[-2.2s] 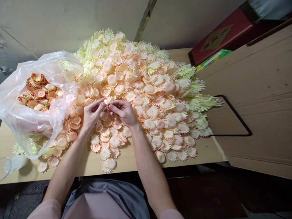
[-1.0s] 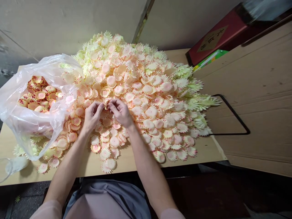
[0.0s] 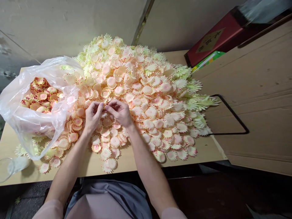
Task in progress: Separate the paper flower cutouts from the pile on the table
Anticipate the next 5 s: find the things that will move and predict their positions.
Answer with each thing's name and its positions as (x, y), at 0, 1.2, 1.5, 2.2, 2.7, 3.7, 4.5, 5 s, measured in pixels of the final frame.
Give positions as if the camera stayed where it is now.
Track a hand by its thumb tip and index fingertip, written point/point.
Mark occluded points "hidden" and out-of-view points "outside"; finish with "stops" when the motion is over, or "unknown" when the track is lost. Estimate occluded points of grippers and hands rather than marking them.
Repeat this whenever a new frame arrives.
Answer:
left hand: (105, 104)/(104, 107) (108, 108)/(105, 100) (107, 109)/(105, 104) (111, 110)/(105, 104) (110, 109)/(107, 111) (104, 106)/(104, 102) (112, 108)/(111, 102) (110, 108)/(111, 102)
right hand: (106, 107)/(108, 108) (110, 106)/(109, 110) (111, 106)/(111, 111) (109, 107)/(108, 106) (111, 106)/(109, 107) (109, 106)/(106, 105) (113, 101)/(115, 104) (114, 103)/(115, 105)

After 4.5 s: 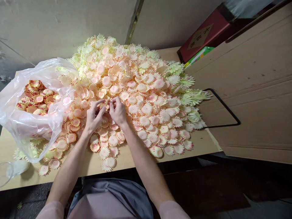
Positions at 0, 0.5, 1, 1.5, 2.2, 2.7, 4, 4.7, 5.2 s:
small stack of paper flower cutouts: (106, 105) (106, 104) (98, 103) (97, 99) (102, 104) (103, 104) (103, 105) (104, 102) (106, 102)
left hand: (108, 107)/(106, 101) (106, 108)/(107, 101) (101, 106)/(98, 98) (95, 102)/(96, 95) (101, 106)/(102, 105) (102, 106)/(103, 106) (102, 104)/(102, 105) (103, 105)/(102, 101) (105, 107)/(104, 101)
right hand: (109, 101)/(111, 104) (110, 102)/(111, 104) (111, 96)/(112, 98) (111, 98)/(113, 92) (104, 107)/(105, 103) (105, 106)/(106, 102) (109, 103)/(106, 104) (106, 104)/(108, 98) (107, 100)/(108, 97)

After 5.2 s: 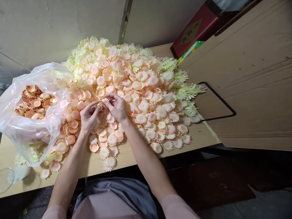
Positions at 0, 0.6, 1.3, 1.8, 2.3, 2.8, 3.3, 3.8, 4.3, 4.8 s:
small stack of paper flower cutouts: (102, 103) (102, 103) (98, 104) (97, 103) (102, 106) (101, 113) (93, 109) (98, 102) (92, 104) (88, 103)
left hand: (101, 107)/(100, 102) (101, 107)/(100, 102) (99, 106)/(95, 104) (98, 105)/(96, 106) (103, 109)/(101, 109) (105, 112)/(103, 113) (95, 107)/(93, 108) (100, 106)/(96, 104) (95, 105)/(92, 105) (90, 104)/(87, 104)
right hand: (103, 101)/(104, 98) (103, 100)/(104, 98) (100, 105)/(103, 98) (98, 108)/(98, 104) (104, 99)/(107, 104) (120, 89)/(118, 94) (107, 97)/(105, 99) (101, 104)/(100, 102) (101, 152)/(91, 129) (108, 121)/(102, 118)

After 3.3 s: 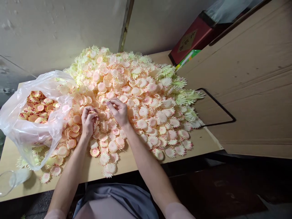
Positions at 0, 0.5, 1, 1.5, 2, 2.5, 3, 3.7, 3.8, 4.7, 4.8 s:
small stack of paper flower cutouts: (94, 114) (99, 107) (93, 109) (89, 108) stops
left hand: (96, 112)/(94, 113) (100, 111)/(97, 109) (96, 110)/(93, 109) (91, 109)/(88, 109) stops
right hand: (107, 102)/(106, 104) (102, 110)/(101, 107) (101, 157)/(92, 134) (109, 126)/(102, 123) (128, 77)/(133, 62) (141, 149)/(159, 123) (106, 142)/(120, 122) (164, 156)/(161, 148) (167, 155)/(162, 150) (144, 143)/(146, 133) (147, 140)/(145, 133)

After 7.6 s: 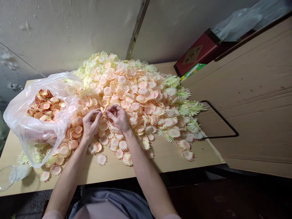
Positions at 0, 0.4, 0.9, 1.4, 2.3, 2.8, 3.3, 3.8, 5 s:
small stack of paper flower cutouts: (103, 111) (103, 111) (104, 111) (101, 109) (104, 113) (99, 112) (97, 112) (97, 111) (101, 113)
right hand: (106, 112)/(109, 110) (105, 114)/(107, 110) (108, 111)/(112, 110) (110, 109)/(113, 107) (106, 112)/(108, 111) (112, 108)/(114, 109) (113, 107)/(115, 109) (112, 108)/(113, 109) (108, 113)/(109, 112)

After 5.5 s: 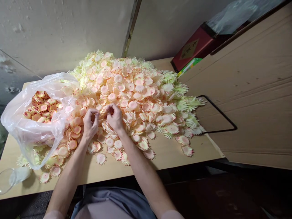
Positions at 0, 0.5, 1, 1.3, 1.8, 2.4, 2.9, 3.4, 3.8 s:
small stack of paper flower cutouts: (99, 113) (99, 113) (96, 111) (99, 111) (99, 111) (97, 111) (89, 110) (98, 111) (100, 110)
left hand: (99, 113)/(99, 114) (100, 113)/(99, 115) (97, 111)/(96, 112) (98, 111)/(98, 111) (99, 112)/(100, 112) (97, 111)/(97, 113) (91, 109)/(92, 112) (97, 111)/(97, 111) (98, 112)/(99, 112)
right hand: (108, 111)/(107, 111) (108, 113)/(107, 112) (104, 108)/(106, 109) (101, 111)/(101, 113) (101, 111)/(101, 114) (104, 111)/(105, 113) (110, 107)/(111, 111) (103, 109)/(104, 112) (102, 111)/(102, 113)

